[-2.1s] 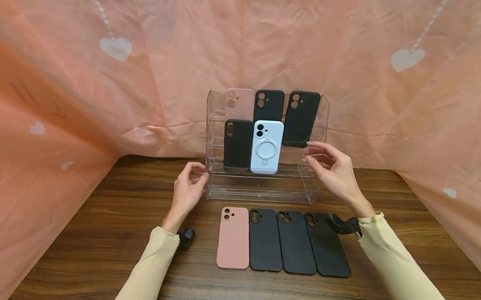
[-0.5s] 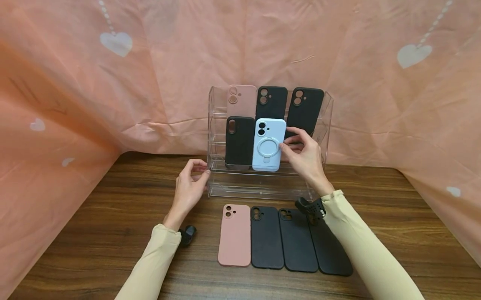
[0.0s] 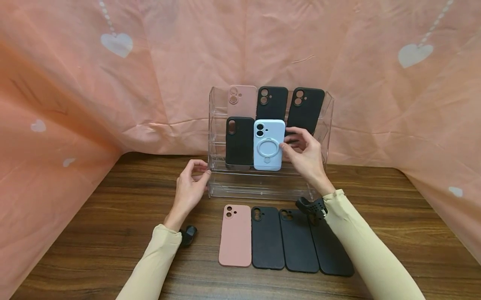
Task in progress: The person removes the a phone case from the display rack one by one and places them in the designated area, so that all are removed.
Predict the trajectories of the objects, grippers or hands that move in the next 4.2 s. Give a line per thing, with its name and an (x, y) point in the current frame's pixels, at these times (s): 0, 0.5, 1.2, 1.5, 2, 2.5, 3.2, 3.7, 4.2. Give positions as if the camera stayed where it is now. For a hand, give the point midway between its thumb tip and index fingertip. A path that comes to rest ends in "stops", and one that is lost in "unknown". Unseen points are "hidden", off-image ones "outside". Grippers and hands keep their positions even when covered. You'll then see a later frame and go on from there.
light blue phone case with ring stand: (268, 145) (276, 137) (289, 144) (301, 152) (320, 164) (342, 177) (353, 192) (359, 208) (371, 227)
right hand: (289, 137) (296, 129) (311, 134) (321, 141) (341, 154) (363, 166) (375, 181) (382, 194) (389, 210)

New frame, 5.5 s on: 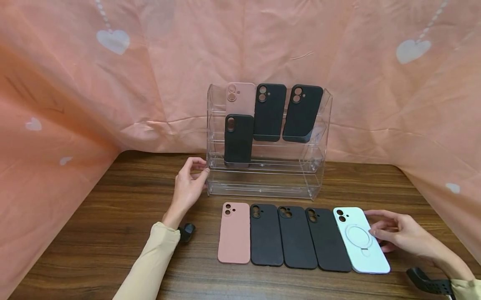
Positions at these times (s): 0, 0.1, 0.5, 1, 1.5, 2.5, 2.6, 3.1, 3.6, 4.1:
right hand: (372, 224) (372, 224) (370, 225) (367, 214) (354, 185) (303, 147) (297, 145) (265, 139) (258, 137) (255, 138)

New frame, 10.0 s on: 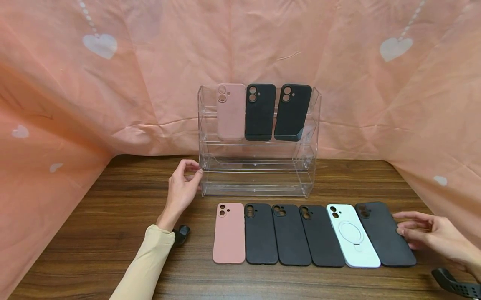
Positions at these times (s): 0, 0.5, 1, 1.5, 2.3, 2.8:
black phone case with oval camera cutout: (385, 233) (381, 234) (371, 220) stops
left hand: (205, 169) (205, 168) (204, 167) (202, 158) (223, 113) (225, 112)
right hand: (401, 224) (396, 228) (399, 215) (358, 186) (317, 159) (316, 160)

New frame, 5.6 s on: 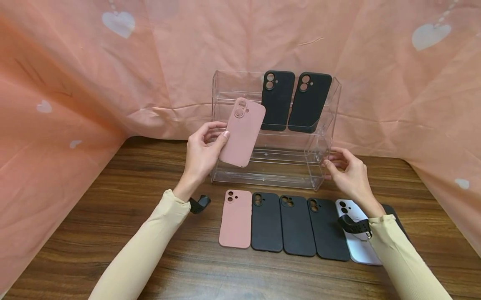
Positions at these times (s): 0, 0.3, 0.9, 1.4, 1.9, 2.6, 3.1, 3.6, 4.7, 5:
pink phone case: (242, 133) (239, 144) (228, 169) (213, 193) (213, 196) (201, 211) (204, 212) stops
left hand: (232, 129) (230, 140) (220, 164) (207, 187) (206, 190) (197, 203) (200, 205) (201, 211) (218, 161) (229, 146)

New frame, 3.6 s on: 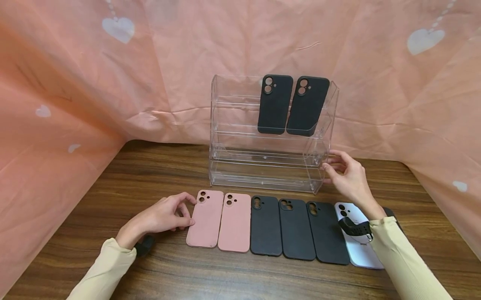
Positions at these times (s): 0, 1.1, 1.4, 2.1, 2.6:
left hand: (200, 214) (217, 164) (228, 149) (253, 117) (262, 104)

